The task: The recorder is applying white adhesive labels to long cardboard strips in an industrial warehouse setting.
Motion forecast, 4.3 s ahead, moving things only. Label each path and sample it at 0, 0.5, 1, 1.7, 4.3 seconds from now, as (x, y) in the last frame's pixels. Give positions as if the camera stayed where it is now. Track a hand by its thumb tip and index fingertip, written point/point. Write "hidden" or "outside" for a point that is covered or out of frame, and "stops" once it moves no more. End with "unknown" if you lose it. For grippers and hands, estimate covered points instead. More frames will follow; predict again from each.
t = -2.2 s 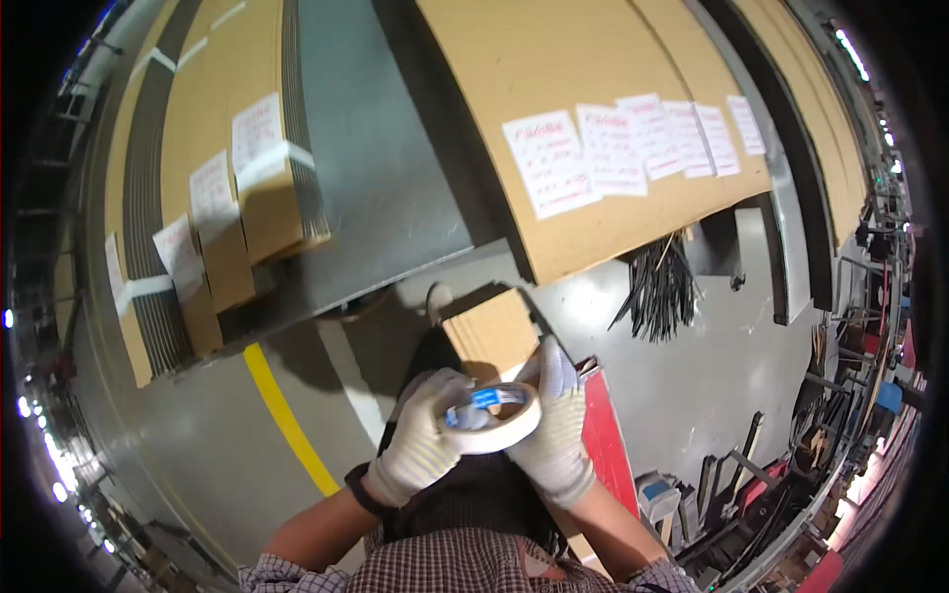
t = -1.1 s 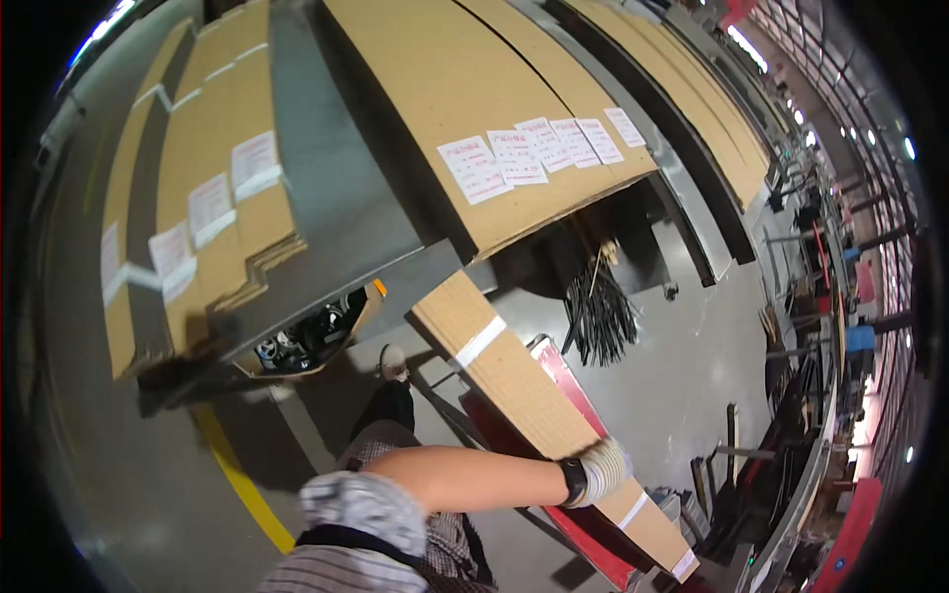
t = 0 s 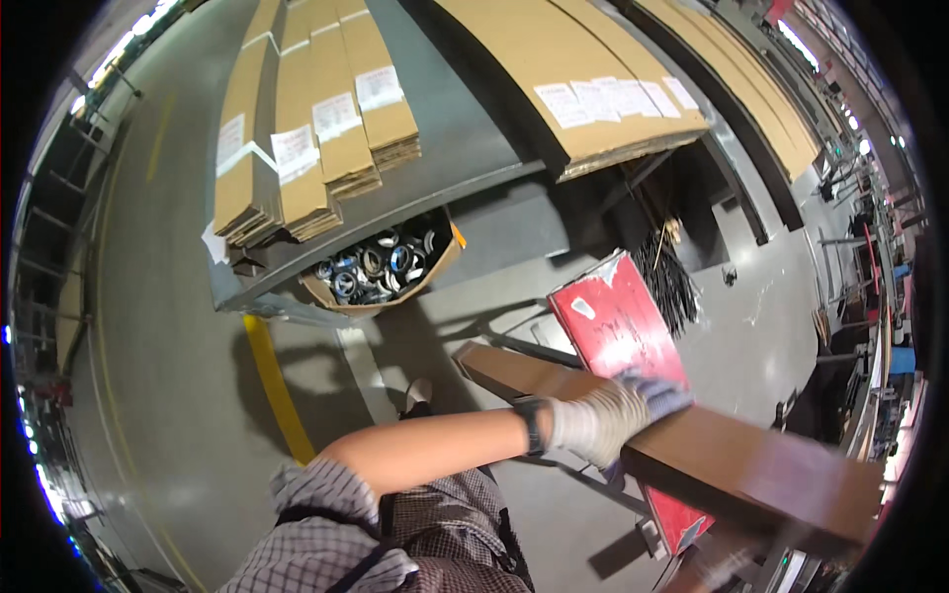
roll of white tape: hidden hidden (651, 257) (669, 244) (639, 224)
bundle of long cardboard strips: (682, 442) (612, 283) (396, 17) (415, 30) (415, 30)
bundle of long cardboard strips: (512, 52) (512, 52) (512, 52) (506, 36) (526, 112)
white label with red print: (564, 104) (564, 104) (564, 104) (536, 117) (599, 223)
left hand: (610, 474)/(678, 391) (619, 358)/(644, 345) (457, 104)/(439, 103) (542, 123)/(515, 118) (622, 248)/(591, 227)
right hand: (714, 479)/(702, 464) (663, 483)/(652, 475) (646, 265)/(635, 264) (643, 257)/(644, 253) (632, 233)/(627, 233)

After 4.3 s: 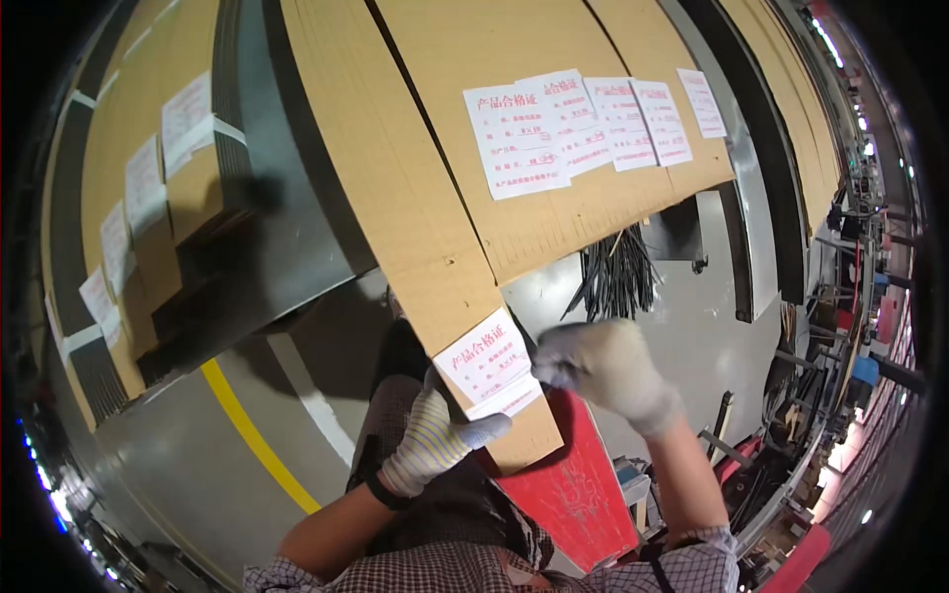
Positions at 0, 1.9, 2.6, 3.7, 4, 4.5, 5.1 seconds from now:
roll of white tape: (564, 353) (472, 431) (573, 336) (587, 344) (433, 466) (559, 379) hidden
bundle of long cardboard strips: (378, 170) (446, 296) (435, 249) (550, 472) (538, 498) (545, 475) (542, 475)
white label with red print: (489, 366) (573, 572) (591, 536) hidden hidden hidden outside
left hand: (509, 421)/(485, 351) (439, 403)/(464, 389) (474, 368)/(467, 334) (518, 359)/(538, 338) (449, 455)/(441, 427) (499, 384)/(512, 367) (581, 508)/(590, 497)
right hand: (545, 370)/(541, 364) (455, 481)/(486, 428) (507, 396)/(526, 333) (564, 369)/(574, 345) (496, 436)/(562, 368) (555, 382)/(551, 375) outside

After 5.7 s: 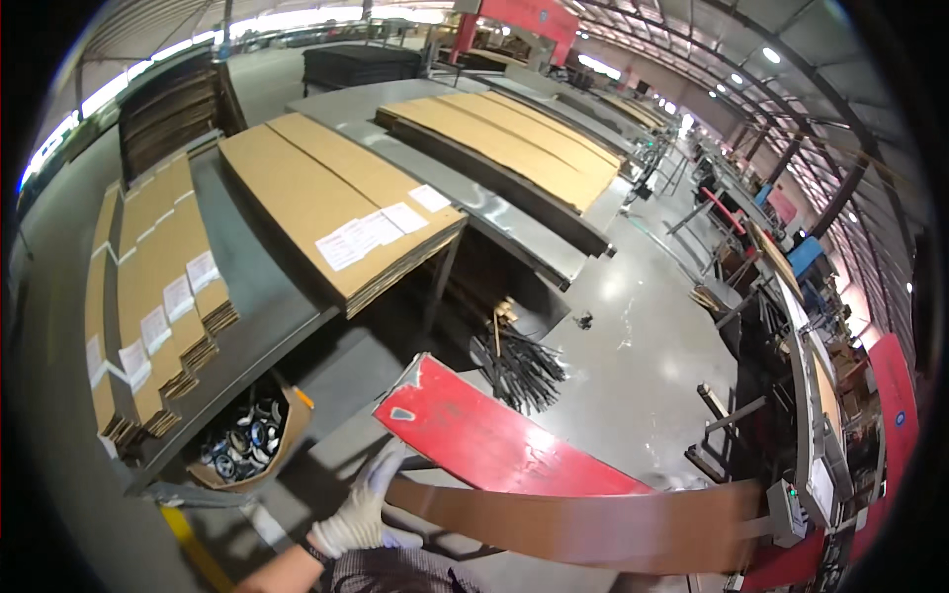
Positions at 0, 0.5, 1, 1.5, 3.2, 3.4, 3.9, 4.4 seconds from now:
roll of white tape: hidden hidden hidden (507, 389) (415, 327) (437, 312) (366, 409) (434, 293)
bundle of long cardboard strips: (571, 526) (590, 462) (364, 346) (223, 199) (232, 222) stops
bundle of long cardboard strips: (282, 193) (282, 193) (282, 193) (282, 193) (282, 193) (282, 193) (329, 248) (320, 254)
white label with red print: hidden hidden (544, 480) (236, 234) (249, 236) stops
white label with red print: (340, 249) (340, 249) (340, 249) (340, 249) (340, 249) (340, 249) (380, 293) (381, 311)
left hand: (425, 539)/(404, 454) (461, 526)/(470, 440) (363, 343)/(368, 336) (304, 264)/(294, 264) (401, 383)/(397, 386) (401, 384)/(390, 374) (366, 397)/(367, 394) (427, 364)/(401, 361)
right hand: (597, 520)/(578, 516) (638, 501)/(644, 460) (593, 525)/(588, 513) (495, 391)/(497, 401) (426, 342)/(387, 336) (430, 324)/(434, 325) (406, 366)/(422, 312) (427, 313)/(421, 311)

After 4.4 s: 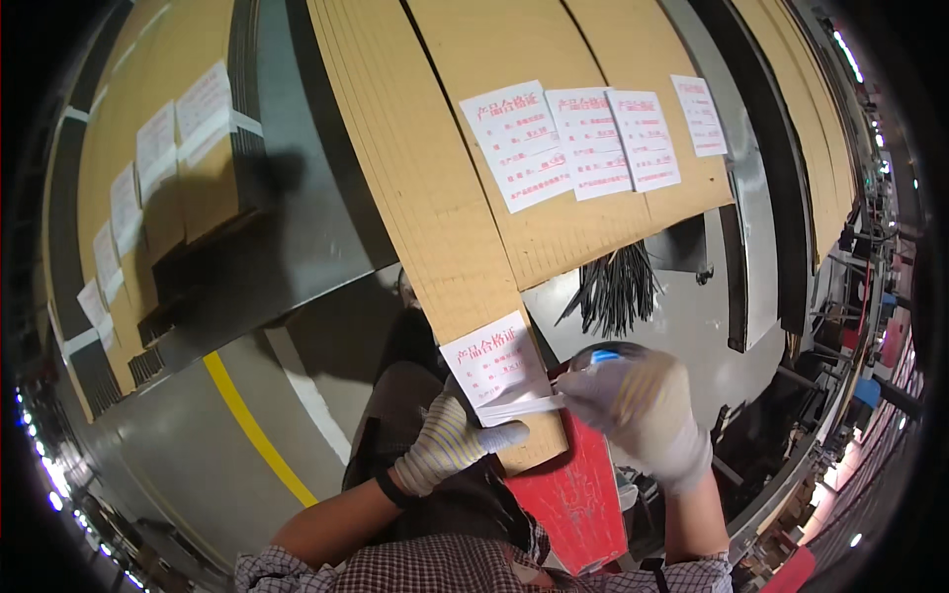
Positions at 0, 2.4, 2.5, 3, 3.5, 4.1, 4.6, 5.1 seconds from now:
roll of white tape: (608, 368) (576, 319) (558, 314) (603, 332) (612, 359) (474, 454) (585, 364) hidden
bundle of long cardboard strips: (408, 163) (481, 274) (466, 273) (553, 472) (568, 466) (548, 482) (554, 475) (545, 465)
white label with red print: (498, 369) (582, 526) (575, 530) hidden hidden hidden hidden hidden
left hand: (523, 439)/(495, 361) (477, 335)/(474, 299) (462, 318)/(464, 285) (526, 411)/(488, 351) (487, 403)/(485, 377) (455, 446)/(453, 426) (523, 386)/(543, 363) (583, 514)/(589, 501)
right hand: (572, 401)/(566, 388) (546, 327)/(551, 326) (529, 352)/(542, 341) (544, 393)/(562, 345) (577, 378)/(585, 366) (494, 435)/(571, 376) (574, 367)/(576, 363) (649, 562)/(655, 563)

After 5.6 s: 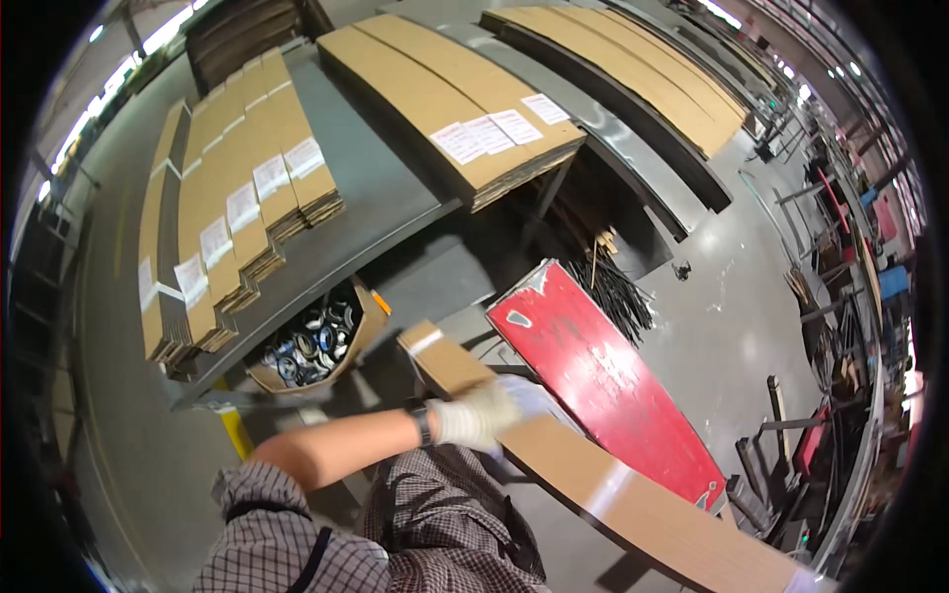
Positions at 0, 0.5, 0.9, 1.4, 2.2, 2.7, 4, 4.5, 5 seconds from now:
roll of white tape: hidden hidden hidden (531, 288) (592, 249) hidden (556, 229) (575, 238) (530, 297)
bundle of long cardboard strips: (578, 467) (523, 416) (581, 365) (369, 132) (335, 131) stops
bundle of long cardboard strips: (393, 89) (393, 89) (393, 89) (393, 89) (413, 102) (427, 123) (458, 145) stops
white label with red print: (805, 581) (709, 456) (545, 295) (415, 186) (353, 148) stops
white label with red print: (457, 144) (457, 144) (457, 144) (457, 144) (458, 155) (484, 188) (524, 210) stops
left hand: (497, 457)/(546, 403) (493, 435)/(518, 397) (615, 433)/(652, 389) (433, 180)/(421, 177) (455, 164)/(436, 159) (476, 196)/(460, 206) (567, 273)/(542, 271) (531, 326)/(520, 298) (517, 293)/(518, 291)
right hand: (646, 528)/(638, 524) (526, 431)/(523, 415) (742, 508)/(738, 511) (536, 293)/(530, 296) (574, 261)/(578, 251) (523, 227)/(510, 240) (574, 254)/(523, 251) (566, 257)/(561, 255) (527, 267)/(550, 219)

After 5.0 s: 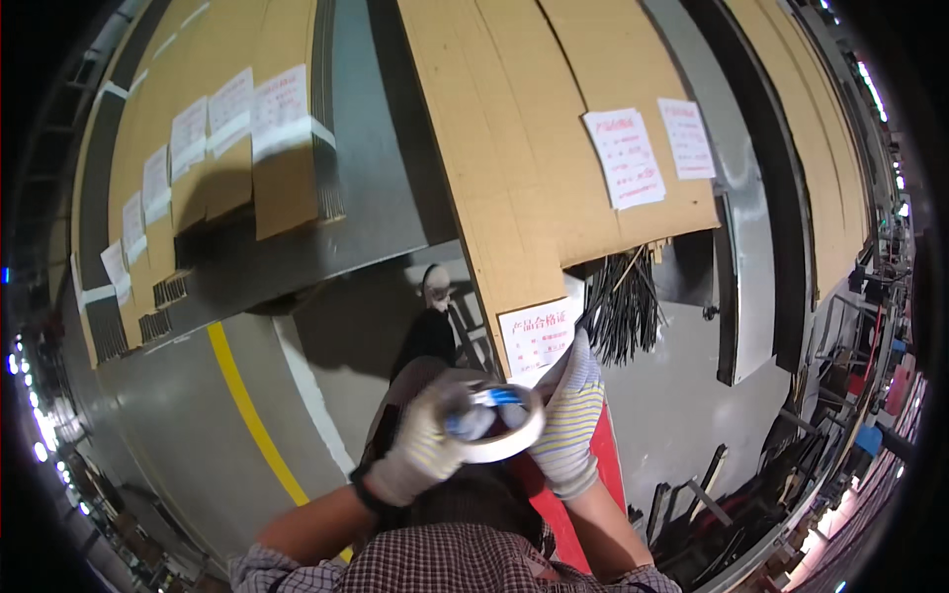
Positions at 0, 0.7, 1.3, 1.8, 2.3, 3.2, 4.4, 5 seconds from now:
roll of white tape: (492, 421) (578, 303) (548, 443) (603, 335) (516, 388) (575, 294) (462, 363) (585, 351)
bundle of long cardboard strips: (474, 156) (473, 175) (513, 258) (513, 258) (505, 250) (538, 389) (562, 429) (553, 435)
white label with red print: (538, 341) (534, 366) (554, 461) (566, 529) (578, 540) hidden hidden hidden
left hand: (478, 411)/(484, 396) (500, 311)/(482, 276) (488, 477)/(477, 473) (520, 348)/(525, 324) (488, 380)/(490, 361) (508, 316)/(496, 291) (477, 368)/(491, 360) (533, 352)/(531, 325)
right hand: (505, 394)/(577, 337) (554, 332)/(559, 332) (518, 497)/(506, 460) (580, 341)/(589, 321) (490, 410)/(540, 352) (518, 311)/(547, 315) (515, 401)/(588, 345) (564, 357)/(567, 353)

